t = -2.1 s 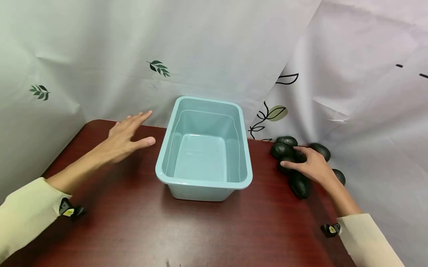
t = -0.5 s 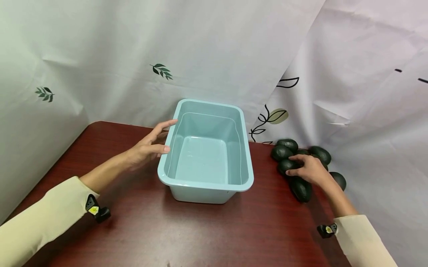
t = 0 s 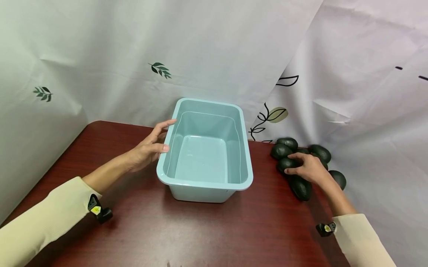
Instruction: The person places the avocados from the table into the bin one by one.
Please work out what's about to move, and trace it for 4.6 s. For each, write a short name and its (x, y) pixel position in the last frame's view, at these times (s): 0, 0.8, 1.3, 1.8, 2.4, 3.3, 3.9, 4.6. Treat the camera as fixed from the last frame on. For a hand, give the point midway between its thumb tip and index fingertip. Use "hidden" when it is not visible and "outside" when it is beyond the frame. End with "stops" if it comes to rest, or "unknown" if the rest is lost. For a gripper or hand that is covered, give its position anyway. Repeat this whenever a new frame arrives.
dark green avocado: (288, 166) (287, 165) (288, 162) (287, 160) (285, 156) (280, 152) (277, 147) (274, 139)
right hand: (286, 164) (286, 165) (287, 162) (285, 160) (282, 157) (279, 152) (275, 146) (271, 139)

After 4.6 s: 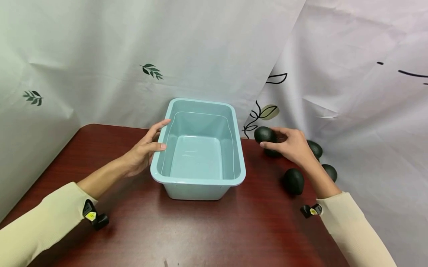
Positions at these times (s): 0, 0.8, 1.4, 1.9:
dark green avocado: (265, 136) (263, 132) (255, 128) (248, 123)
right hand: (263, 136) (260, 133) (253, 129) (246, 124)

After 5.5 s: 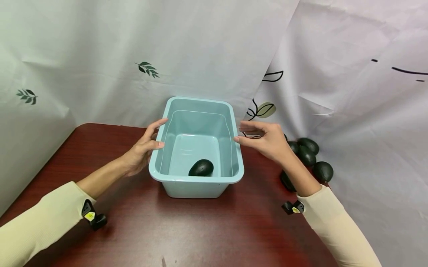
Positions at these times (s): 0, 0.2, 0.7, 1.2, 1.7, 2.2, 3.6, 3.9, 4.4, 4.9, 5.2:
right hand: (235, 132) (240, 132) (250, 131) (256, 136) (260, 137) (273, 139) (291, 164) (292, 169) (291, 179) (289, 182) (289, 176)

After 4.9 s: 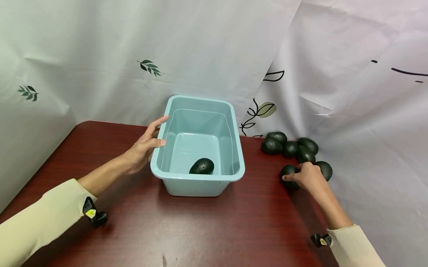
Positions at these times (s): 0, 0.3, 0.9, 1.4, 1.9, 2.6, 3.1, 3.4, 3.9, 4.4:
dark green avocado: (290, 177) (290, 177) (288, 175) (285, 172) (282, 162) (277, 153) (271, 148) (270, 146) (265, 141) (263, 136)
right hand: (289, 180) (289, 175) (287, 173) (282, 170) (280, 160) (274, 151) (269, 148) (268, 145) (262, 140) (261, 135)

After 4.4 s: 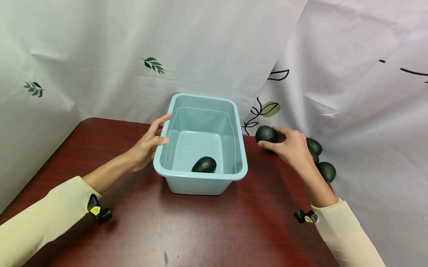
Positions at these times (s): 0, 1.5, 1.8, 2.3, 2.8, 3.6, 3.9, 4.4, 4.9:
dark green avocado: (267, 136) (260, 122) (253, 121) (247, 121) (241, 123) (230, 128) (227, 133) (215, 155) (215, 155)
right hand: (264, 134) (257, 120) (251, 120) (244, 121) (240, 123) (226, 128) (222, 132) (223, 135) (232, 131)

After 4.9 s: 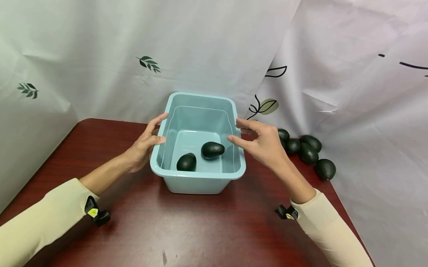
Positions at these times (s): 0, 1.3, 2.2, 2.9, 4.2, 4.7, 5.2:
right hand: (229, 129) (250, 139) (254, 140) (276, 131) (274, 136) (273, 142) (269, 144)

